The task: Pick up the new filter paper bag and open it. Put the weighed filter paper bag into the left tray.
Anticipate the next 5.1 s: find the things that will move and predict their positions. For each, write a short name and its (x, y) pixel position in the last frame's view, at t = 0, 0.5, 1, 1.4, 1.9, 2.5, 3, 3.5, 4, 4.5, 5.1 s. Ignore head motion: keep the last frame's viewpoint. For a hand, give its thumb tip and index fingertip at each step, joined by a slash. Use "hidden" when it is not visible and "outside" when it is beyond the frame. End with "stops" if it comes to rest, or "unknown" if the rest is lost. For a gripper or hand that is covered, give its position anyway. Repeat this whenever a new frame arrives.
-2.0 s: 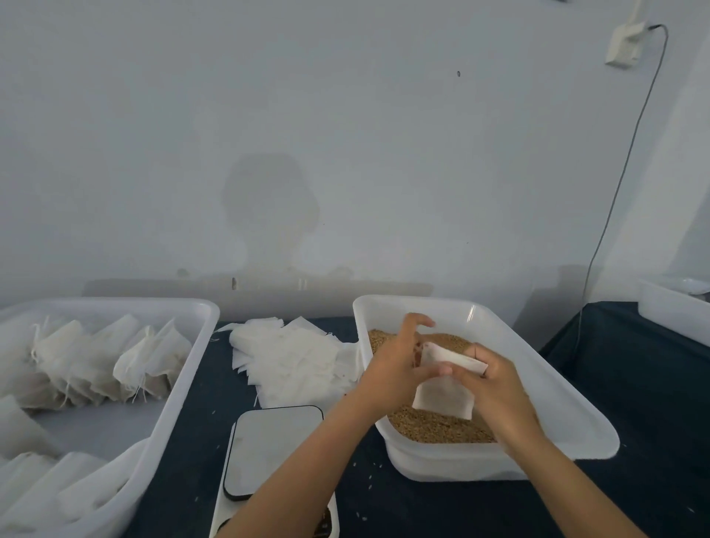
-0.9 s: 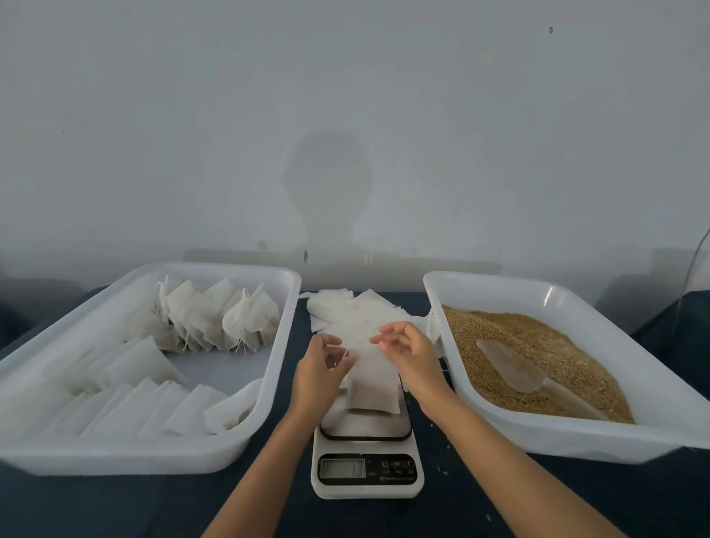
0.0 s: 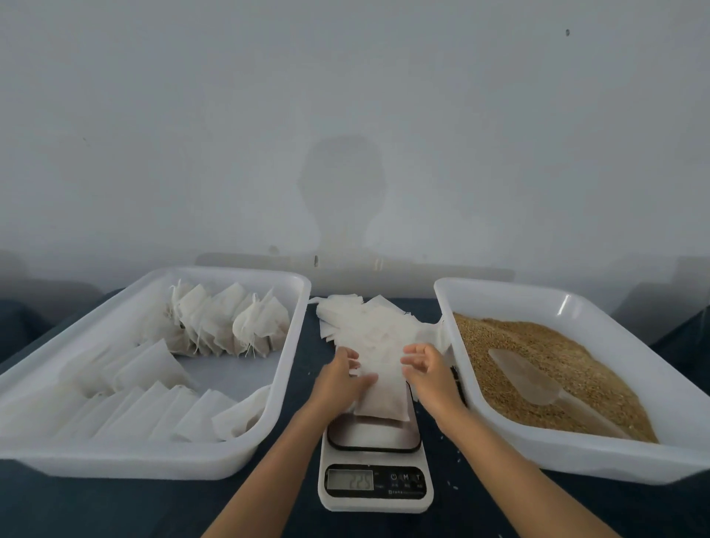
white filter paper bag: (382, 392) (368, 341) (235, 332) (180, 362) (190, 373) stops
white filter paper bag: hidden hidden hidden hidden hidden hidden (478, 328) (530, 377) (544, 378) (545, 376) (555, 380)
left hand: (376, 374)/(358, 357) (369, 324)/(361, 332) (223, 311)/(216, 317) (155, 355)/(158, 354) (199, 308)/(208, 300) (297, 305)/(303, 304) (443, 307)/(433, 296) (544, 352)/(534, 363) (542, 347)/(542, 361) (551, 352)/(541, 359) (548, 353)/(540, 361)
right hand: (403, 364)/(402, 349) (372, 327)/(373, 316) (265, 329)/(254, 307) (197, 384)/(188, 386) (280, 297)/(258, 296) (390, 369)/(395, 345) (466, 300)/(481, 315) (537, 345)/(538, 360) (536, 343)/(530, 346) (534, 347)/(529, 342) (549, 357)/(542, 350)

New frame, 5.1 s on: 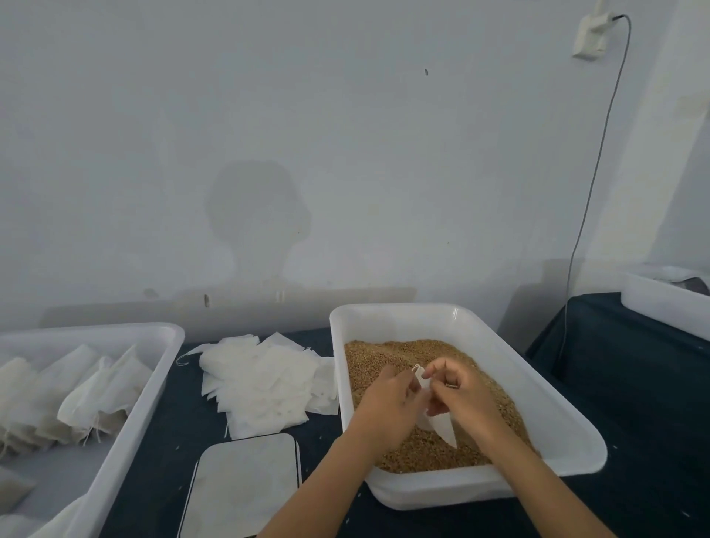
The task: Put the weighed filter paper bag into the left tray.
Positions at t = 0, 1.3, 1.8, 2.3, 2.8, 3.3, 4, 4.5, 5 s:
white filter paper bag: (435, 410) (374, 358) (381, 358) (410, 391) (404, 412) (403, 414) (379, 368) (379, 371) (397, 412)
clear plastic scoop: hidden (472, 434) (437, 440) (474, 381) (468, 367) (457, 346) (446, 426) (451, 424) (463, 362)
left hand: (425, 384)/(421, 392) (373, 381)/(384, 346) (375, 364)/(387, 350) (411, 395)/(415, 390) (423, 392)/(423, 385) (404, 377)/(407, 380) (359, 342)/(368, 349) (369, 347)/(373, 357) (403, 386)/(406, 387)
right hand: (430, 385)/(422, 380) (501, 425)/(493, 413) (467, 450)/(457, 439) (514, 393)/(508, 386) (495, 357)/(490, 350) (484, 320)/(474, 317) (472, 419)/(470, 415) (481, 429)/(476, 421) (499, 359)/(494, 352)

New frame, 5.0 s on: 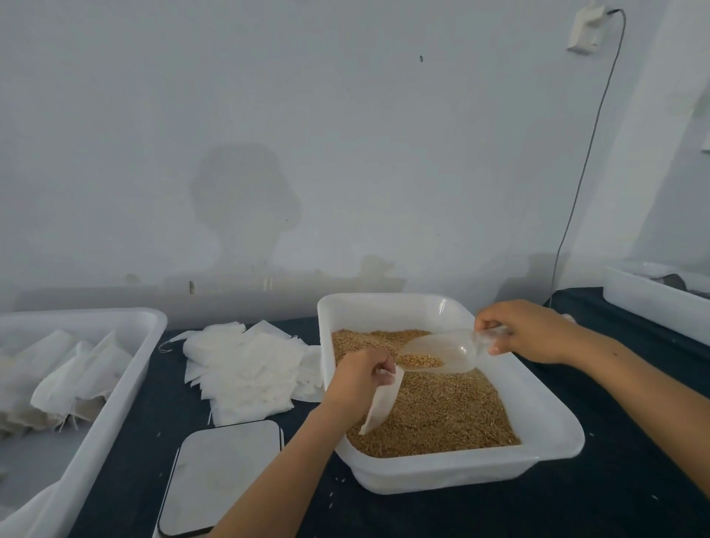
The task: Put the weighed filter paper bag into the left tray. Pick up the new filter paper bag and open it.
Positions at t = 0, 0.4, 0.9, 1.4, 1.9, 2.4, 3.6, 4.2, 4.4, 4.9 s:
white filter paper bag: (383, 399) (382, 400) (374, 361) (309, 349) (228, 426) (234, 442) (241, 446) (171, 369) (80, 371) outside
clear plastic scoop: (449, 351) (449, 353) (426, 403) (421, 403) stops
left hand: (389, 374)/(392, 375) (385, 368)/(390, 373) (364, 331)/(364, 345) (287, 319)/(291, 328) (216, 417)/(207, 429) (202, 417)/(202, 406) (232, 413)/(220, 401) (158, 358)/(146, 371) (52, 352)/(29, 366) outside
right hand: (485, 348)/(479, 341) (484, 352)/(483, 346) (443, 405)/(446, 406) (320, 345)/(318, 349) (238, 414)/(246, 428) (267, 417)/(258, 407) (252, 416)/(257, 402) (179, 345)/(173, 329) (108, 363)/(82, 341) outside

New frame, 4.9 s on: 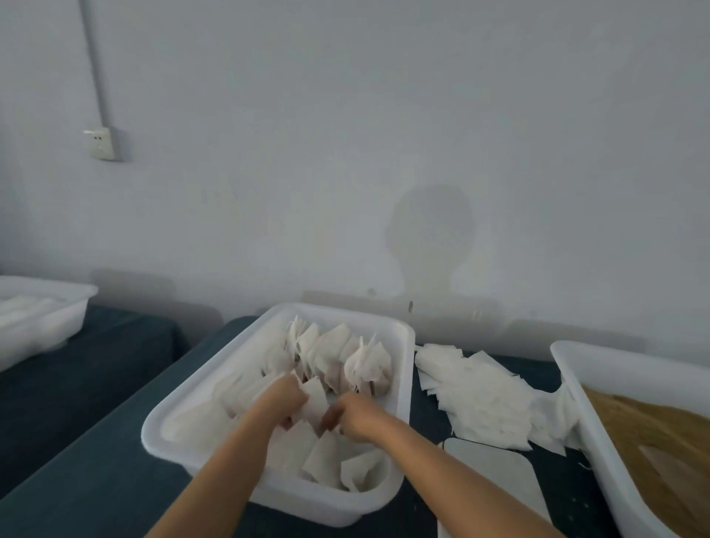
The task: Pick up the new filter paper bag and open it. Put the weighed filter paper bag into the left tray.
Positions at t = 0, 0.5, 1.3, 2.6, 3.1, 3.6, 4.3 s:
clear plastic scoop: (682, 486) (682, 486) (682, 486) (682, 486) (682, 486) (682, 486) outside
left hand: (297, 394)/(294, 400) (307, 375)/(305, 357) (415, 375)/(416, 361) outside/(709, 459) outside (687, 458)/(700, 451) outside
right hand: (330, 419)/(320, 422) (350, 393)/(327, 387) (521, 388)/(511, 395) (707, 440)/(709, 462) outside/(697, 467) outside outside

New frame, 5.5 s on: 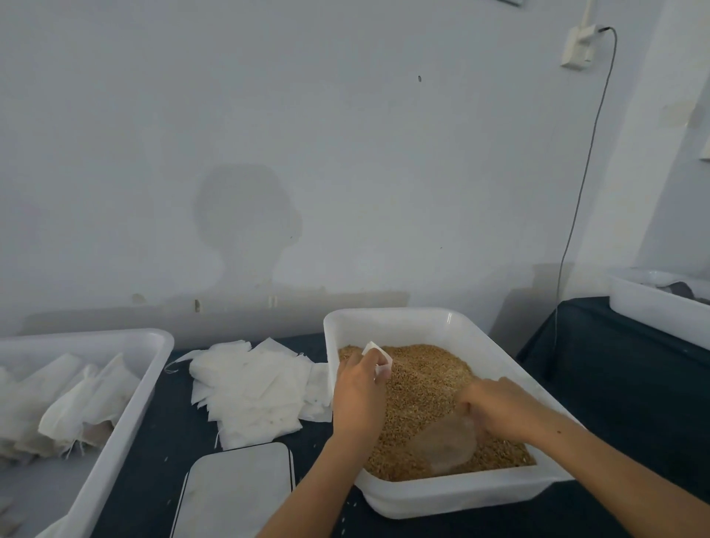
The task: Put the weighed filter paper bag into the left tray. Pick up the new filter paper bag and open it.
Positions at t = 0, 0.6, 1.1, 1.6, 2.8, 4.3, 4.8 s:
white filter paper bag: (377, 358) (389, 387) (408, 424) (405, 437) (369, 372) (240, 471) (240, 471)
clear plastic scoop: (450, 439) (448, 425) (473, 384) (453, 360) (413, 419) stops
left hand: (384, 362)/(385, 364) (386, 378)/(390, 382) (418, 413)/(416, 411) (419, 402)/(416, 399) (340, 343)/(348, 351) (193, 436)/(185, 422) (195, 439)/(189, 425)
right hand: (474, 415)/(462, 420) (484, 432)/(473, 421) (506, 385)/(498, 375) (487, 317)/(466, 329) (412, 396)/(407, 389) (287, 419)/(283, 395) (290, 420)/(280, 399)

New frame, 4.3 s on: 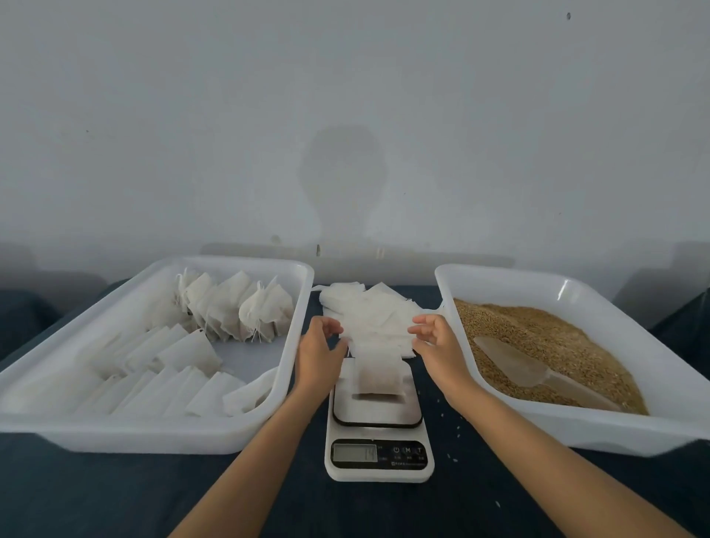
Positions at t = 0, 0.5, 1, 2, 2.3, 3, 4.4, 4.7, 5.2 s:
white filter paper bag: (377, 372) (377, 372) (380, 366) (214, 345) (209, 348) hidden (232, 351) stops
white filter paper bag: hidden hidden hidden hidden hidden hidden (501, 320) (550, 345) (546, 336)
left hand: (344, 339)/(339, 328) (344, 342)/(341, 330) (386, 362)/(361, 336) (212, 337)/(212, 337) (198, 350)/(196, 336) (250, 314)/(250, 309) (493, 313)/(491, 311) (568, 346)/(552, 341) (547, 338)/(545, 340)
right hand: (416, 341)/(412, 322) (417, 343)/(410, 324) (388, 355)/(395, 341) (247, 336)/(234, 333) (233, 366)/(231, 366) (362, 306)/(368, 293) (497, 298)/(495, 306) (546, 310)/(527, 320) (551, 321)/(534, 326)

